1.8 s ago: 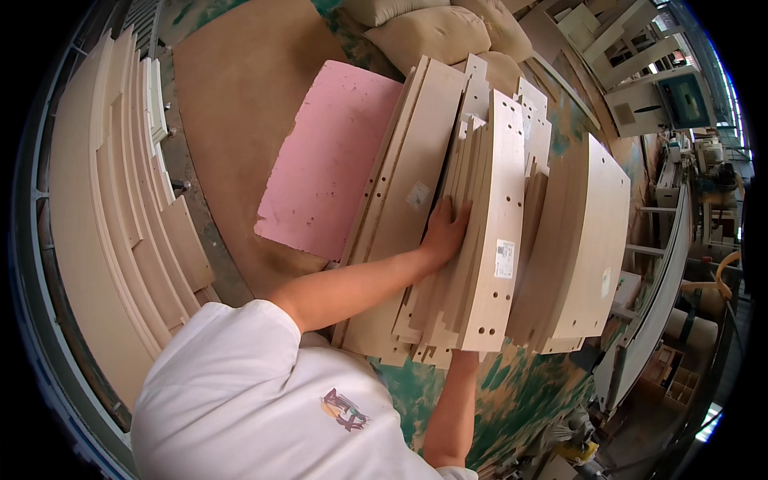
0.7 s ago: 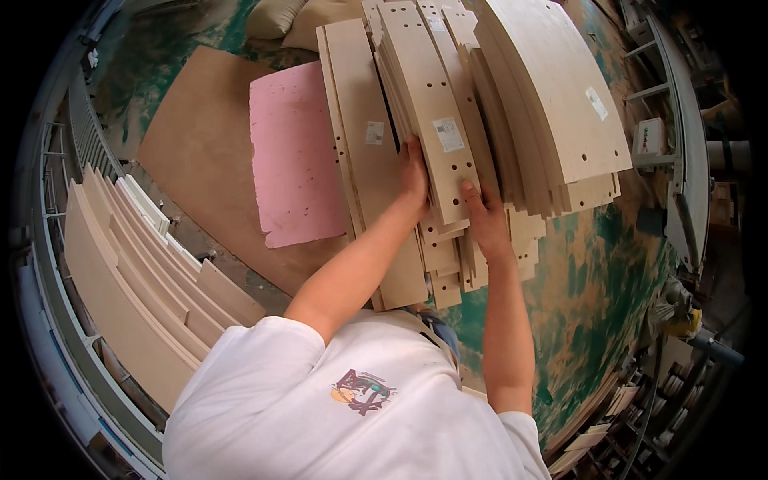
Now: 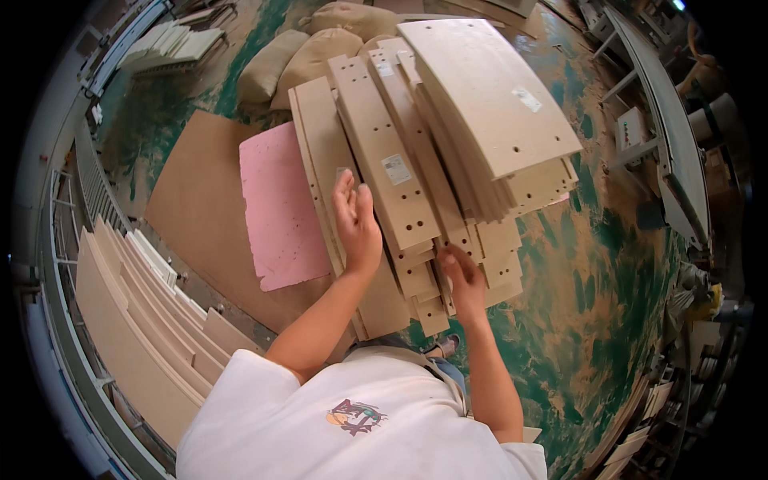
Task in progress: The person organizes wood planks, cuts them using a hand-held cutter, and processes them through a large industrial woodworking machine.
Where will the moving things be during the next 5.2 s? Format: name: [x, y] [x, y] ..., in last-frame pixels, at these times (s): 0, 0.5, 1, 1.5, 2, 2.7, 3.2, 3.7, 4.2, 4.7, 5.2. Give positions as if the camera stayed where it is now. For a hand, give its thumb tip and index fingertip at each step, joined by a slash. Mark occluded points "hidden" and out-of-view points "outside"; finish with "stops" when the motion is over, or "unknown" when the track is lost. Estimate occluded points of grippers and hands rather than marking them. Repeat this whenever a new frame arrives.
left hand: [370, 193]/[357, 177] [555, 334]/[549, 327] [618, 275]/[616, 285] [601, 335]/[598, 329] [617, 361]/[613, 356] [612, 424]/[611, 422] [588, 469]/[587, 467] outside outside outside outside
right hand: [451, 256]/[449, 248] [588, 378]/[579, 358] [546, 384]/[544, 383] [519, 418]/[512, 417] [562, 432]/[557, 429] [570, 438]/[569, 434] [555, 458]/[553, 456] outside/[546, 479] outside outside outside

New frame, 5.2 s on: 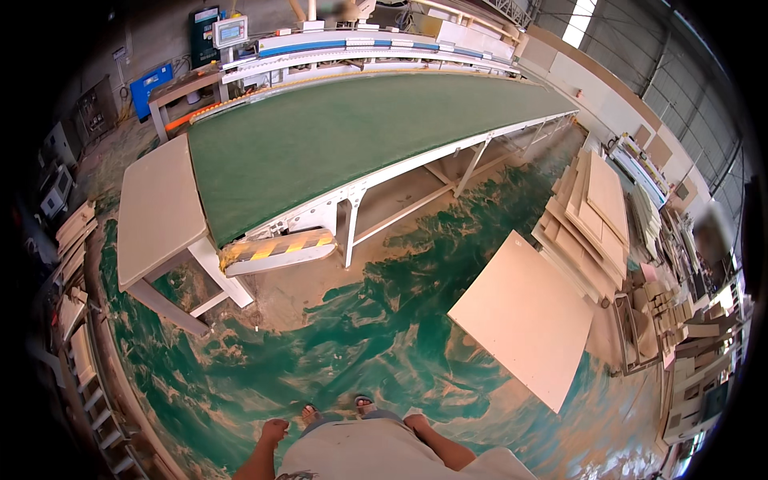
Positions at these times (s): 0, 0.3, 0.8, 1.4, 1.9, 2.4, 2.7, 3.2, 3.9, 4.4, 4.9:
left hand: [287, 421]/[287, 423] [274, 416]/[274, 420] [289, 419]/[286, 420] [260, 444]/[262, 449] [186, 420]/[179, 420] [139, 413]/[148, 420] [132, 381]/[136, 386] [80, 282]/[82, 284] [107, 203]/[108, 206] [148, 155]/[148, 157] [190, 133]/[194, 133]
right hand: [405, 424]/[407, 423] [394, 409]/[396, 408] [396, 419]/[398, 419] [369, 382]/[372, 379] [226, 344]/[230, 345] [121, 272]/[125, 275] [132, 233]/[135, 230] [145, 232]/[152, 226] [144, 180]/[153, 176] [144, 176]/[152, 175] [215, 114]/[222, 108]

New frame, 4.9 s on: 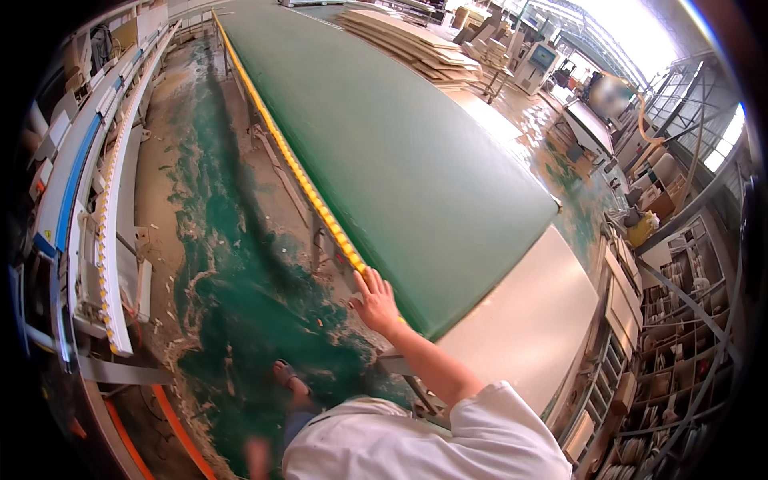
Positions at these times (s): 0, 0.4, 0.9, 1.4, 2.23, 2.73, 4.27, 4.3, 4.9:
left hand: [264, 439]/[256, 433] [212, 365]/[213, 365] [181, 250]/[183, 254] [178, 205]/[177, 211] [169, 136]/[170, 138] [172, 93]/[171, 96] [229, 33]/[236, 29] [229, 33]/[236, 30] [226, 23]/[237, 16]
right hand: [355, 301]/[358, 272] [321, 238]/[324, 211] [269, 148]/[272, 127] [250, 106]/[254, 91] [229, 66]/[233, 56] [224, 56]/[229, 50] [220, 36]/[223, 36] stops

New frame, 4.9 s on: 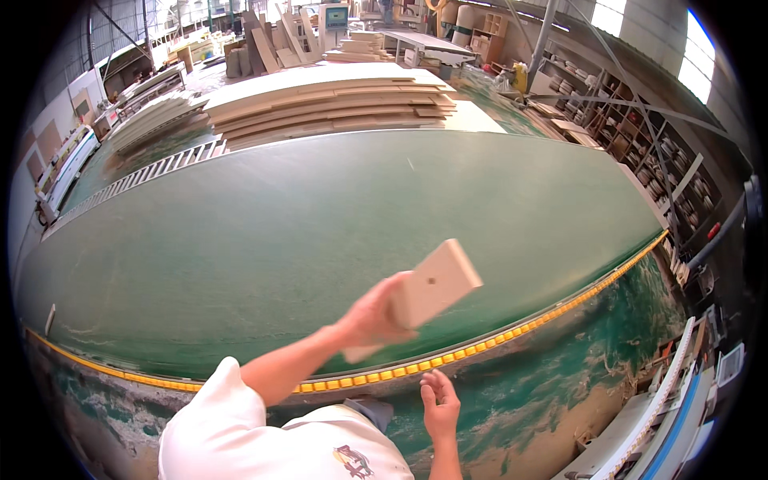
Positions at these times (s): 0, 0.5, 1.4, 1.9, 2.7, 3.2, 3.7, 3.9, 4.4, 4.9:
short wood plank with two holes and a label: [414, 300] [600, 320] [694, 294] [709, 291] [709, 324] [709, 332] [713, 340] [712, 346] [711, 355] [706, 356]
left hand: [408, 334]/[407, 274] [583, 305]/[577, 287] [662, 302]/[662, 297] [684, 306]/[685, 306] [690, 354]/[686, 356] [686, 360]/[682, 362] [688, 360]/[684, 362] [686, 365]/[681, 366] [684, 374]/[679, 376] [676, 392]/[672, 393]
right hand: [424, 385]/[433, 371] [582, 377]/[576, 381] [659, 341]/[655, 347] [678, 332]/[675, 338] [685, 351]/[681, 352] [686, 362]/[680, 363] [688, 363]/[683, 362] [687, 367]/[682, 366] [683, 378]/[678, 377] [679, 392]/[672, 393]

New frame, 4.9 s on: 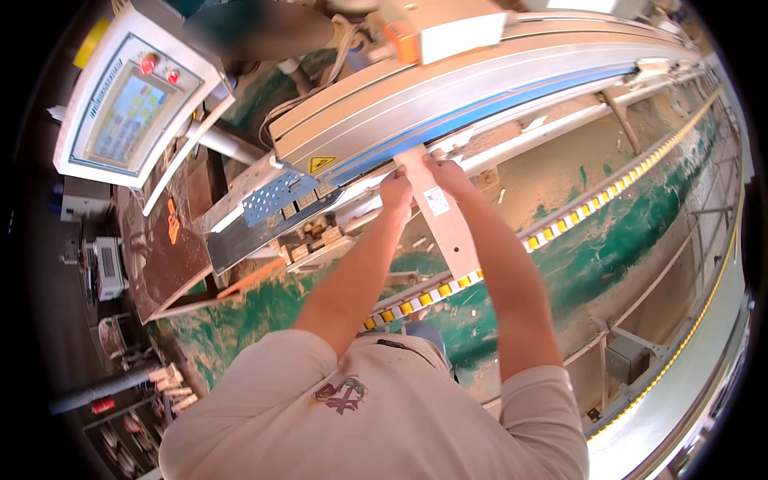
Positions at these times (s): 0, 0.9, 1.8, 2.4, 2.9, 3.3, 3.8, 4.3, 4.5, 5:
short wood plank with two holes and a label: [436, 202] [564, 299] [564, 299] [564, 299] hidden hidden hidden hidden hidden hidden
left hand: [410, 166]/[416, 170] [426, 357]/[423, 353] [314, 353]/[309, 349] [313, 423]/[318, 414] [302, 402]/[296, 400] [274, 413]/[278, 407] [257, 475]/[263, 474] outside outside outside
right hand: [437, 157]/[442, 170] [441, 387]/[439, 384] [376, 467]/[381, 466] outside [229, 438]/[226, 437] [235, 428]/[235, 425] [212, 427]/[212, 425] [218, 442]/[220, 441] [220, 453]/[221, 451] [248, 476]/[248, 475]

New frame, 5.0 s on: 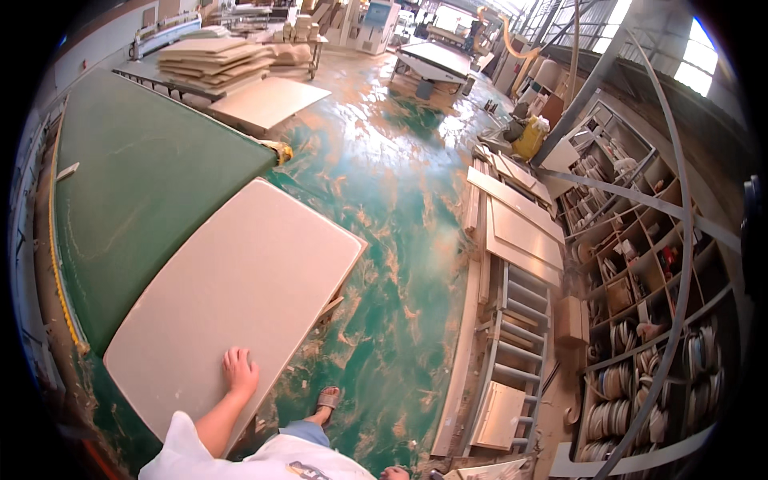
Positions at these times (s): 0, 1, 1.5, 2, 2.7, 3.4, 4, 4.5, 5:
left hand: [252, 369]/[246, 357] [353, 250]/[350, 256] [398, 146]/[397, 149] [403, 147]/[401, 150] [431, 103]/[431, 104] [447, 94]/[447, 95] [459, 98]/[457, 99] [465, 90]/[464, 92] [466, 87]/[467, 89]
right hand: [391, 465]/[389, 465] [467, 260]/[464, 263] [454, 203]/[452, 206] [474, 161]/[472, 162] [459, 148]/[460, 153] [475, 124]/[473, 124] [492, 112]/[492, 113] [489, 111]/[488, 112] [497, 105]/[496, 105]

